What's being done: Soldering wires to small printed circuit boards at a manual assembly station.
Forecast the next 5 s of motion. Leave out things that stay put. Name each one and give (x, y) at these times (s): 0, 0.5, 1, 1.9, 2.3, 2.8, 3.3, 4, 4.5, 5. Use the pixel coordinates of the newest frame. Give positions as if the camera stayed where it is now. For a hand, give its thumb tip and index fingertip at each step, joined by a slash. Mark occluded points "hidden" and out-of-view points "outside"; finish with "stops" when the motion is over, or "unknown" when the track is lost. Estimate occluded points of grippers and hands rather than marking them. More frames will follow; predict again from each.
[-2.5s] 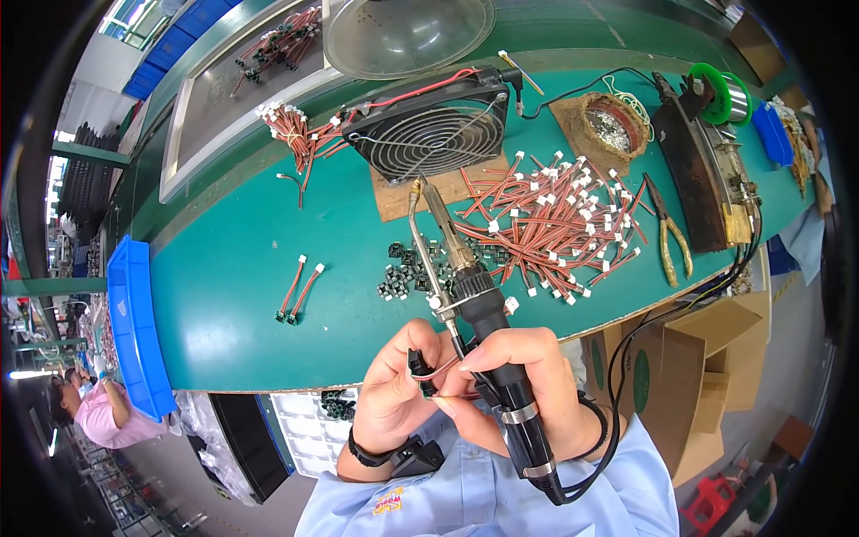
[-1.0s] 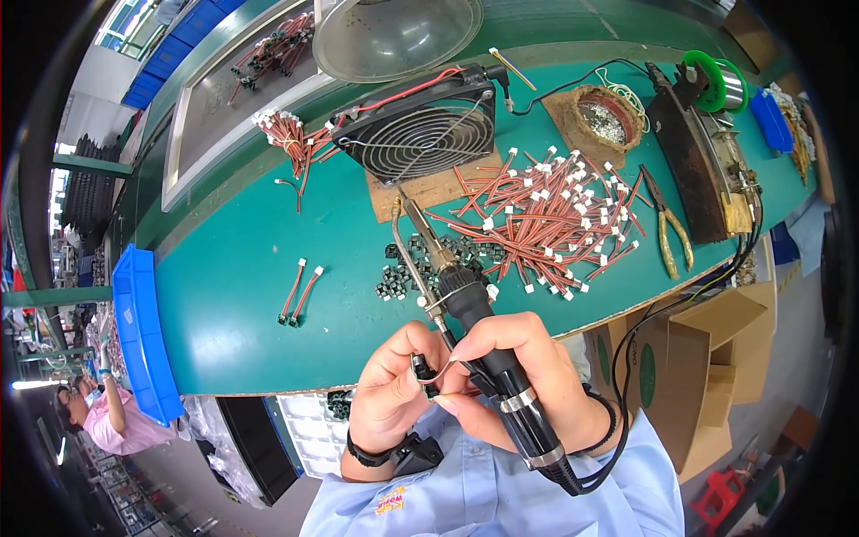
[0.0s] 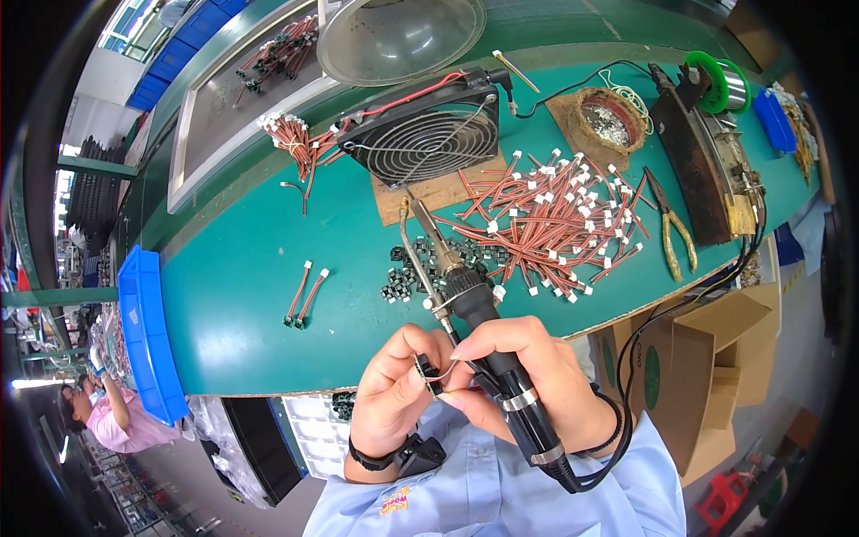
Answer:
black soldering iron: (482, 324) (565, 321) (517, 395) (514, 397) (512, 398) (507, 404) (646, 290) (608, 323) (524, 414) (520, 410)
pair of small green circuit boards: (429, 375) (388, 341) (379, 324) (385, 327) (387, 329) (379, 332) (368, 337) (368, 338) (376, 342) (376, 340)
red wire with white connector: (464, 389) (459, 336) (435, 299) (435, 292) (435, 294) (430, 293) (439, 313) (444, 321) (440, 315) (441, 312)
left hand: (410, 375)/(428, 366) (385, 344)/(389, 333) (383, 329)/(377, 323) (392, 335)/(381, 334) (391, 340)/(382, 333) (383, 341)/(373, 339) (363, 339)/(372, 328) (362, 338)/(378, 325) (379, 347)/(376, 341) (381, 344)/(378, 345)
right hand: (455, 396)/(461, 346) (499, 400)/(537, 343) (507, 436)/(516, 395) (506, 431)/(510, 401) (505, 431)/(509, 404) (501, 443)/(508, 408) (624, 300)/(653, 264) (594, 382)/(631, 320) (514, 467)/(523, 435) (511, 459)/(518, 428)

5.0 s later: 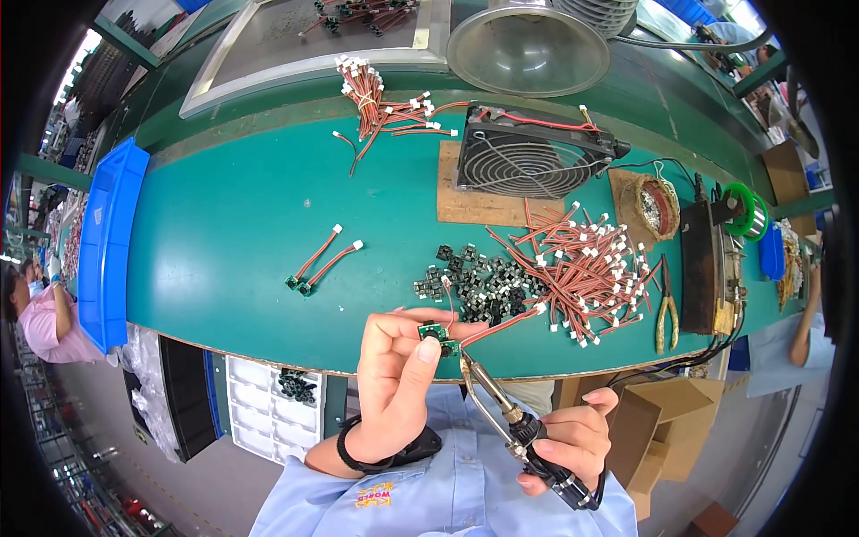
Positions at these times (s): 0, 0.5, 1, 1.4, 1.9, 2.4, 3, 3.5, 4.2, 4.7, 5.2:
black soldering iron: (528, 431) (526, 428) (545, 429) (617, 408) (632, 389) (601, 293) (616, 345) (606, 365) (564, 374) (584, 374) (616, 347)
pair of small green circuit boards: (438, 338) (438, 338) (437, 339) (437, 345) (357, 319) (287, 275) stops
red wire with white connector: (502, 326) (503, 325) (501, 325) (511, 346) (416, 337) (323, 261) stops
red wire with white connector: hidden hidden hidden hidden hidden hidden hidden (532, 363) (529, 399) (533, 407) (578, 372)
left hand: (431, 342)/(423, 342) (430, 343)/(421, 339) (429, 347)/(423, 336) (427, 345)/(429, 338) (346, 310)/(352, 305) (270, 290)/(258, 284) (518, 382)/(508, 357) (486, 378)/(491, 373) (495, 410)/(512, 399) (500, 413)/(515, 404) (427, 315)/(421, 300)
right hand: (506, 475)/(527, 446) (505, 475)/(529, 439) (511, 472)/(543, 440) (572, 471)/(623, 422) (588, 446)/(644, 410) (586, 298)/(596, 281) (578, 368)/(596, 355) (550, 375)/(573, 379) (523, 418)/(533, 404) (532, 412)/(564, 401) (563, 377)/(611, 350)

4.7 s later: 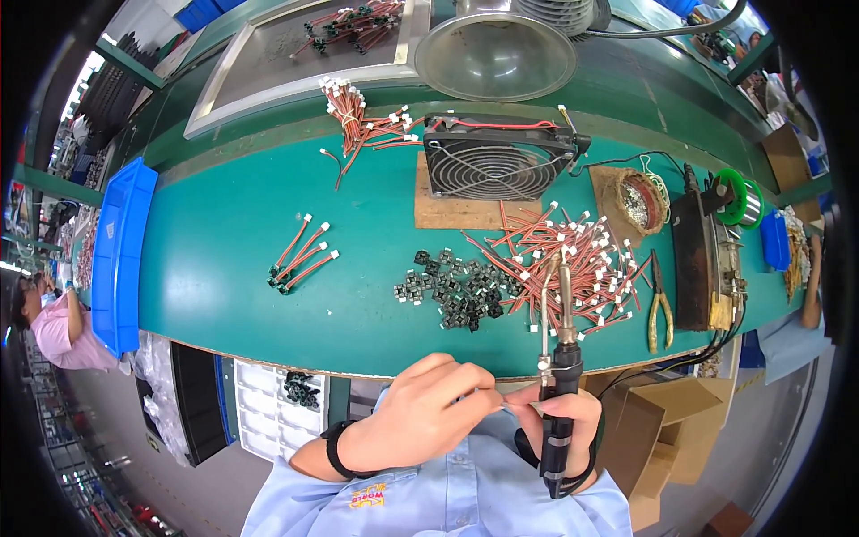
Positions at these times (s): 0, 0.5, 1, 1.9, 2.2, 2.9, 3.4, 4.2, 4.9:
black soldering iron: (564, 373) (595, 345) (591, 348) (544, 351) (529, 354) stops
pair of small green circuit boards: hidden (403, 309) (393, 329) (459, 398) stops
red wire with white connector: (510, 405) (555, 371) (547, 378) (485, 402) stops
left hand: (477, 411)/(490, 402) (410, 317)/(403, 303) (402, 329)/(382, 316) (446, 387)/(466, 381) (439, 384)/(465, 380) (439, 382)/(465, 378) (444, 383)/(467, 379) stops
right hand: (513, 412)/(541, 400) (540, 376)/(590, 348) (534, 382)/(582, 356) (478, 406)/(533, 376) (468, 409)/(512, 383) (467, 410)/(510, 382) (468, 409)/(510, 383) (471, 406)/(510, 377) (471, 402)/(513, 375)

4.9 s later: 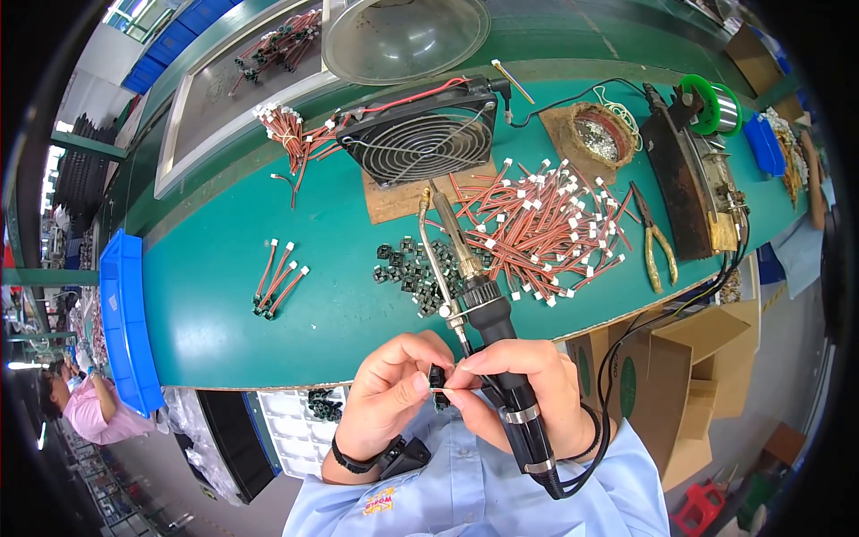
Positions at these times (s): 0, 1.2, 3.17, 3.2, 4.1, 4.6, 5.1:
black soldering iron: (494, 330) (581, 319) (509, 393) (509, 393) (516, 398) (633, 306) (637, 238)
pair of small green circuit boards: (438, 387) (428, 352) (404, 324) (404, 324) (409, 327) (391, 338) (370, 345)
red wire with white connector: (459, 389) (478, 325) (433, 285) (432, 285) (440, 284) (431, 300) (417, 307)
left hand: (421, 379)/(442, 366) (413, 349)/(409, 347) (401, 328)/(394, 329) (399, 327)/(393, 329) (409, 333)/(395, 330) (373, 332)/(372, 332) (353, 340)/(357, 342)
right hand: (451, 391)/(478, 357) (517, 396)/(570, 327) (496, 429)/(506, 396) (496, 429)/(506, 397) (505, 426)/(507, 404) (606, 320)/(646, 278) (617, 229)/(638, 201)

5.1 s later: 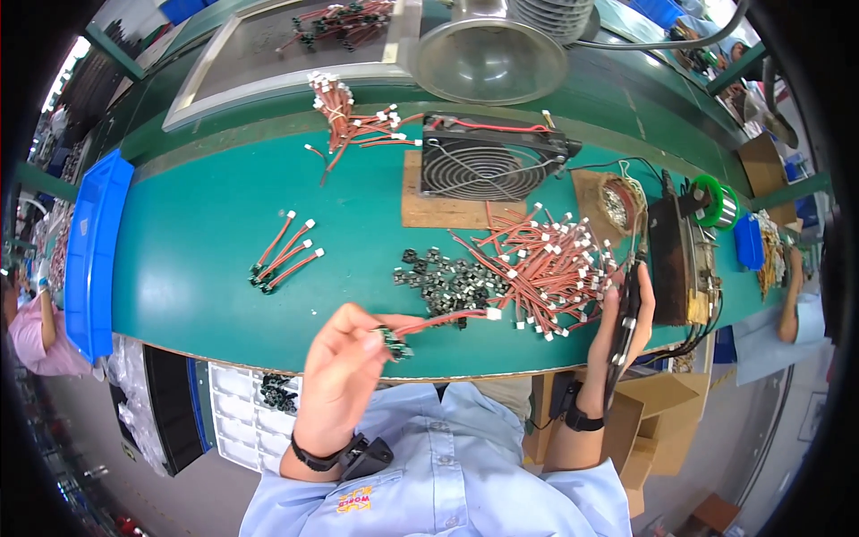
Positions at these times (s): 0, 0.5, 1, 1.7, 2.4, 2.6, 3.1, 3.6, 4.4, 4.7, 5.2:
black soldering iron: (629, 298) (561, 286) (586, 329) (551, 306) (528, 332) (512, 337) (494, 348) (493, 353) stops
pair of small green circuit boards: (393, 344) (364, 345) (367, 344) (378, 350) (434, 357) (429, 364) (429, 375) stops
red wire with white connector: (450, 317) (407, 315) (412, 316) (419, 320) (473, 341) (456, 354) (445, 371) (444, 375) (448, 377) (447, 377) (442, 383)
red wire with white connector: hidden hidden hidden (526, 301) (468, 375) (465, 382) (464, 401) stops
left hand: (378, 336)/(380, 339) (347, 339)/(344, 337) (354, 341)/(350, 335) (368, 349)/(365, 340) (428, 356)/(426, 330) (415, 356)/(431, 337) (413, 367)/(438, 356) (415, 370)/(435, 359) (420, 374)/(438, 361) stops
right hand: (614, 287)/(638, 268) (526, 282)/(557, 264) (545, 322)/(582, 311) (531, 307)/(547, 295) (478, 375)/(519, 352) (460, 386)/(495, 350) (444, 401)/(482, 363) (443, 405)/(483, 370) (447, 405)/(484, 362) (449, 406)/(483, 362) (453, 407)/(478, 367)

